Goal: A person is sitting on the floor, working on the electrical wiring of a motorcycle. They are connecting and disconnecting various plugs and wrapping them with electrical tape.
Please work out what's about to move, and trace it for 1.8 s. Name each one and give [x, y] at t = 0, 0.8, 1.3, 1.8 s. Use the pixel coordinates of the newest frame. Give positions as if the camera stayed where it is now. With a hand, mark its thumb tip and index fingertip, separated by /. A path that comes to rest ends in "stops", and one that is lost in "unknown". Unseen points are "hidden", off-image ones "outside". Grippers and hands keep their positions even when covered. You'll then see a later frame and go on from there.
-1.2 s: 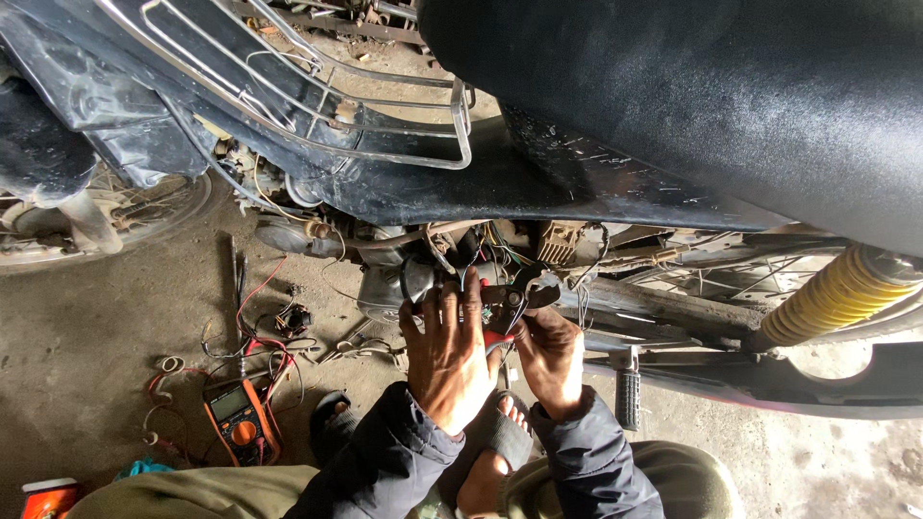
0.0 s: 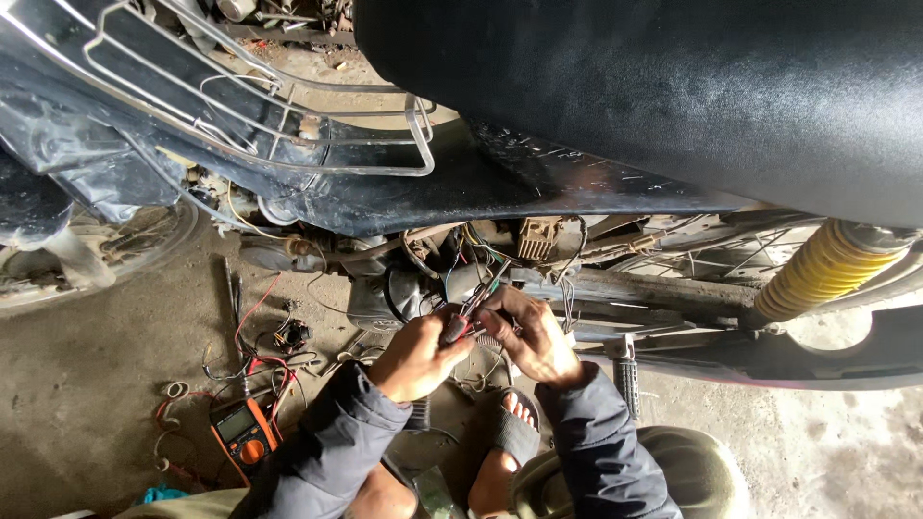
red-handled wire stripper pliers: [470, 307] [438, 314] hidden hidden
thin black electrical wire: [482, 314] [493, 312] [517, 323] [508, 347]
left hand: [472, 357]/[467, 346] [444, 353]/[474, 345] [453, 511]/[453, 480] [486, 469]/[486, 459]
right hand: [482, 322]/[480, 328] [502, 326]/[490, 327] [531, 326]/[525, 320] [514, 365]/[514, 366]

